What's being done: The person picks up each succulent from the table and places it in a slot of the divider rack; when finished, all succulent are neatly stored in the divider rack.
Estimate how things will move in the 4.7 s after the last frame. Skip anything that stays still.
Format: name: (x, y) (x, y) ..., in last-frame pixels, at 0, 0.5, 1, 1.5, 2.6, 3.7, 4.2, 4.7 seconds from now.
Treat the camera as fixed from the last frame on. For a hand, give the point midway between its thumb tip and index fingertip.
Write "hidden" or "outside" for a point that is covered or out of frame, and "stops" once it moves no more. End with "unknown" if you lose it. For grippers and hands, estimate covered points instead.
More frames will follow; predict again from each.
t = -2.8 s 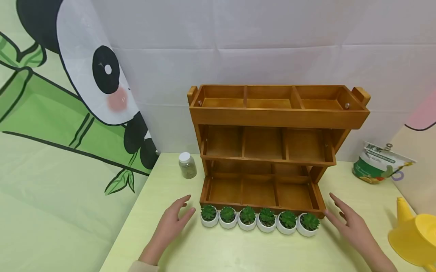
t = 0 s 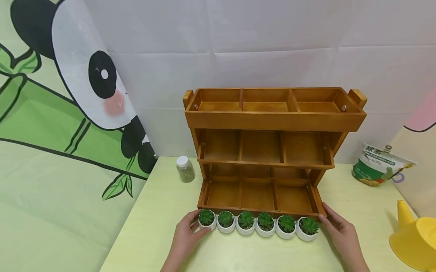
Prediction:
succulent in white pot: (206, 220) (207, 220) (207, 219) (206, 218) (208, 202) (221, 192) (224, 193) (225, 192)
left hand: (201, 218) (201, 218) (201, 218) (200, 216) (203, 200) (215, 191) (218, 191) (219, 190)

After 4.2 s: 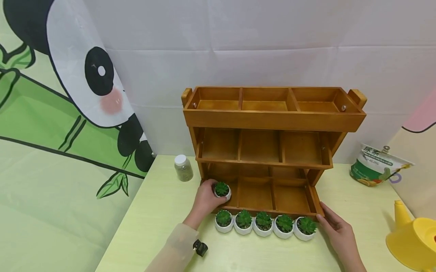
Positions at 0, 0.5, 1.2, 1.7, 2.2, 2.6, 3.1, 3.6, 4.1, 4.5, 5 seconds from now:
left hand: (216, 191) (218, 190) (218, 190) (217, 189) (214, 191) (213, 194) (213, 204) (215, 214) (217, 218) stops

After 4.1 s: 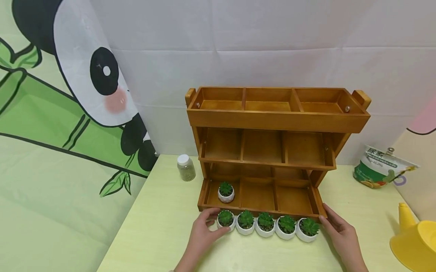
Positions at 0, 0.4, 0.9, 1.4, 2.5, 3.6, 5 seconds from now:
succulent in white pot: (225, 221) (226, 220) (226, 221) (225, 220) (223, 220) (231, 202) (259, 195)
left hand: (219, 218) (221, 219) (220, 219) (221, 219) (218, 218) (226, 201) (254, 193)

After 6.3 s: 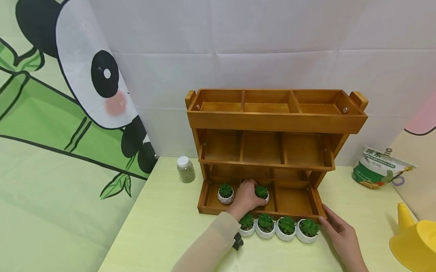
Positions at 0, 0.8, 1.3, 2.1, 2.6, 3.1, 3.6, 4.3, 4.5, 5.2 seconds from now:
left hand: (256, 194) (251, 193) (249, 200) (246, 211) (240, 217) (240, 221) stops

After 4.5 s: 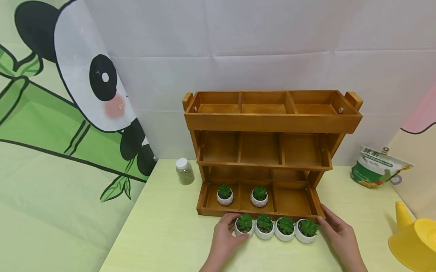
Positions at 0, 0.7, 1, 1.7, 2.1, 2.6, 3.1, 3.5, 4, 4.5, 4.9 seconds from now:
succulent in white pot: (244, 225) (242, 223) (243, 219) (253, 205) (264, 199) (277, 197) (289, 196) (294, 197) (297, 197) stops
left hand: (240, 223) (237, 221) (238, 217) (248, 204) (259, 199) (273, 197) (282, 197) (287, 197) stops

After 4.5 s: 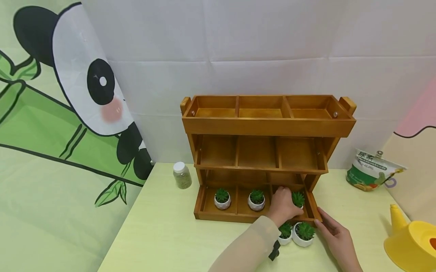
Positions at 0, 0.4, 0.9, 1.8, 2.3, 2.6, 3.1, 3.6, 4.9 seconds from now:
left hand: (290, 202) (288, 201) (288, 199) (275, 205) (265, 211) (257, 218) (256, 227) (256, 230) (254, 231)

